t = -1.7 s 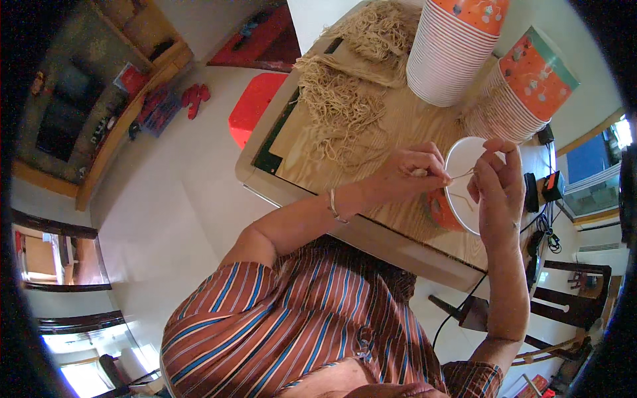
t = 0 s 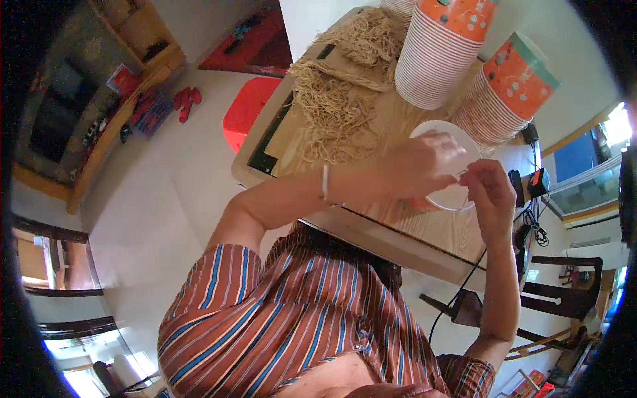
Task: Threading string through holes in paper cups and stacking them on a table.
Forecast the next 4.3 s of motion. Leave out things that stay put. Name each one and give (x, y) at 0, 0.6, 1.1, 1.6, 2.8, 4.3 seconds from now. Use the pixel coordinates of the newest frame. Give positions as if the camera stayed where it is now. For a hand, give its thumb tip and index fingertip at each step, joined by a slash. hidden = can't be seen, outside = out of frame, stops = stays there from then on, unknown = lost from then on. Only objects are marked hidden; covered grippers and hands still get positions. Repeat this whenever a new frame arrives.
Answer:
orange paper cup: (442, 169) (437, 151) (440, 155) (441, 181) stops
piece of beige string: (462, 183) (471, 187) (464, 181) (457, 173) (435, 161) (451, 194)
left hand: (452, 184)/(461, 163) (423, 160)/(427, 157) (431, 201)/(441, 188) (440, 179)/(444, 173) (415, 157)/(409, 151) (437, 144)/(426, 164)
right hand: (472, 178)/(472, 167) (487, 200)/(484, 195) (445, 203)/(450, 167) (471, 188)/(463, 174) (440, 169)/(440, 161) (453, 172)/(448, 166)

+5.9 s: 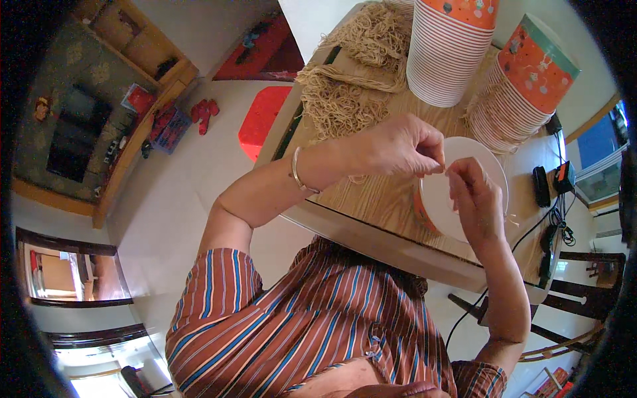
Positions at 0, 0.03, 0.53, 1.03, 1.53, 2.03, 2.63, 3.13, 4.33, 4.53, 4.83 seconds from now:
orange paper cup: (456, 191) (456, 191) (459, 191) (468, 197) (473, 197) (475, 197) (474, 197) (473, 196) (467, 191) (466, 192) (464, 204)
piece of beige string: (449, 177) (449, 177) (449, 187) (451, 200) (450, 199) (451, 194) (450, 192) (449, 191) (497, 193) (503, 197) (502, 222)
left hand: (439, 171)/(435, 170) (439, 171)/(435, 169) (437, 167)/(434, 159) (431, 165)/(426, 157) (432, 169)/(432, 159) (431, 169)/(435, 159) (428, 169)/(434, 160) (429, 166)/(435, 156) (459, 162)/(457, 158) (463, 163)/(459, 159) (463, 166)/(466, 160)
right hand: (452, 174)/(454, 174) (453, 174)/(456, 173) (451, 173)/(452, 174) (453, 174)/(450, 182) (454, 176)/(451, 184) (456, 171)/(454, 181) (453, 169)/(450, 179) (452, 166)/(449, 177) (453, 188)/(449, 168) (450, 196)/(449, 161) (444, 191)/(443, 167)

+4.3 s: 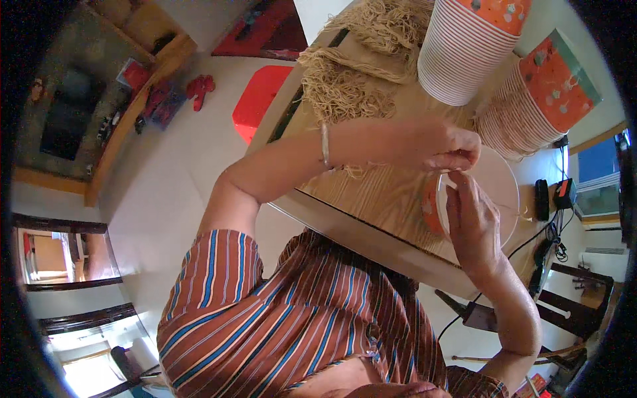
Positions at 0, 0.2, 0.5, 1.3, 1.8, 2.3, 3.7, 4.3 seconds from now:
orange paper cup: (470, 199) (468, 199) (465, 211) (449, 222) (461, 224) (463, 230) (458, 237) (457, 236)
piece of beige string: (501, 206) (505, 210) (501, 235) (481, 180) (484, 188) (484, 244) (463, 243) (446, 204)
left hand: (466, 168)/(464, 164) (470, 169)/(466, 164) (469, 172)/(472, 165) (473, 184)/(471, 179) (479, 186)/(475, 182) (473, 179)/(477, 171) (436, 203)/(436, 195) (440, 195)/(436, 189)
right hand: (455, 194)/(454, 172) (452, 201)/(454, 165) (446, 195)/(448, 170) (451, 196)/(452, 180) (455, 192)/(461, 178) (456, 196)/(461, 209) (449, 203)/(450, 208) (447, 206)/(451, 204)

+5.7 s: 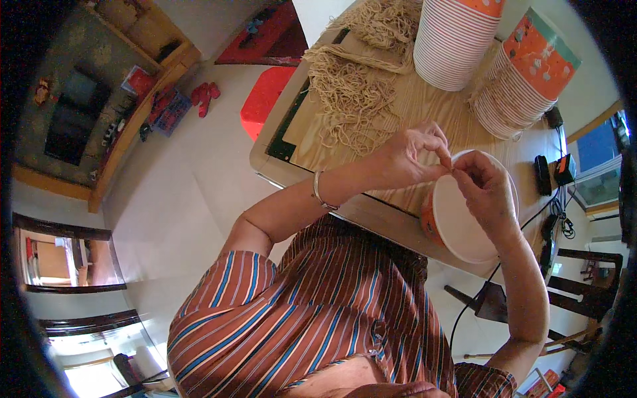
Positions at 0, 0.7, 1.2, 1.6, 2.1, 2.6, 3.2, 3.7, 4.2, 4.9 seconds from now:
piece of beige string: (453, 172) (454, 173) (455, 172) (453, 175) (453, 170) (453, 173) (463, 204) (471, 219) (456, 222) (458, 168)
right hand: (457, 172)/(457, 171) (456, 175)/(458, 168) (455, 172)/(458, 172) (457, 179)/(458, 173) (467, 182)/(463, 168) (464, 191)/(459, 170) (466, 179)/(466, 174) (463, 173)/(465, 176) (451, 186)/(448, 191) (460, 176)/(460, 164)

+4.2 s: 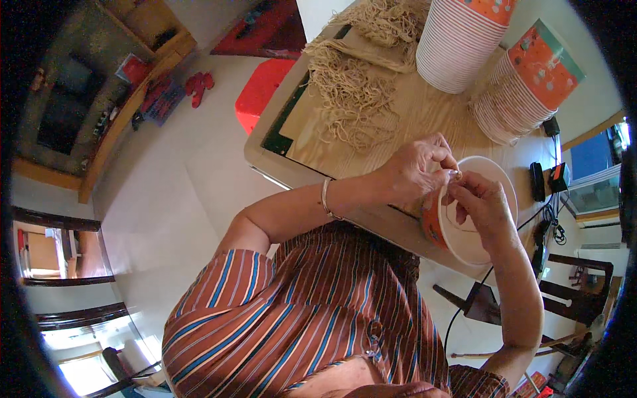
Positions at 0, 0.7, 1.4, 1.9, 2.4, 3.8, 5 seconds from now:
piece of beige string: (454, 224) (459, 171) (461, 173) (460, 176) (455, 179) (458, 175) (484, 180)
left hand: (454, 179)/(452, 175) (454, 174)/(453, 171) (457, 177)/(453, 173) (450, 175)/(451, 172) (439, 176)/(439, 173) (442, 185)/(442, 177) (438, 182)/(438, 176)
right hand: (450, 188)/(447, 194) (460, 179)/(461, 167) (466, 175)/(467, 177) (468, 174)/(468, 177) (467, 180)/(469, 183) (467, 167)/(466, 152) (531, 190)/(532, 180)

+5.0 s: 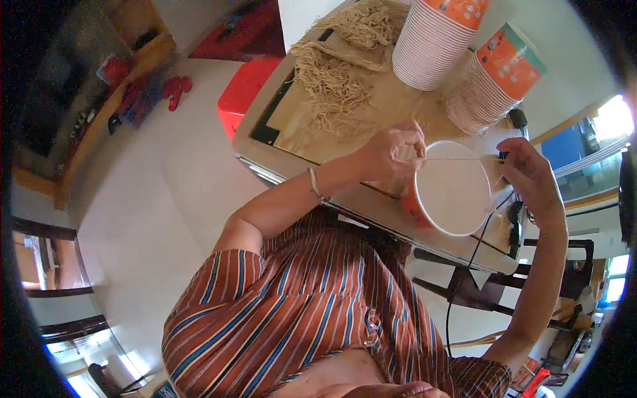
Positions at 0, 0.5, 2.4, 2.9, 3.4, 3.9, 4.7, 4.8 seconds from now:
orange paper cup: (447, 189) (450, 206) (550, 134) (571, 29) (541, 35) (530, 51) (527, 57) (528, 57)
piece of beige string: (462, 159) (463, 158) hidden hidden hidden (511, 75) (508, 81) (509, 82)
left hand: (420, 164)/(419, 158) (422, 165)/(419, 165) (527, 93)/(525, 86) (541, 14)/(544, 9) (506, 31)/(511, 24) (490, 47)/(495, 41) (485, 55)/(493, 49) (487, 55)/(493, 50)
right hand: (506, 165)/(506, 156) (474, 165)/(469, 170) (569, 179)/(571, 182) (580, 80)/(580, 81) (546, 78)/(548, 81) (536, 92)/(538, 86) (542, 97)/(541, 94) (543, 97)/(541, 94)

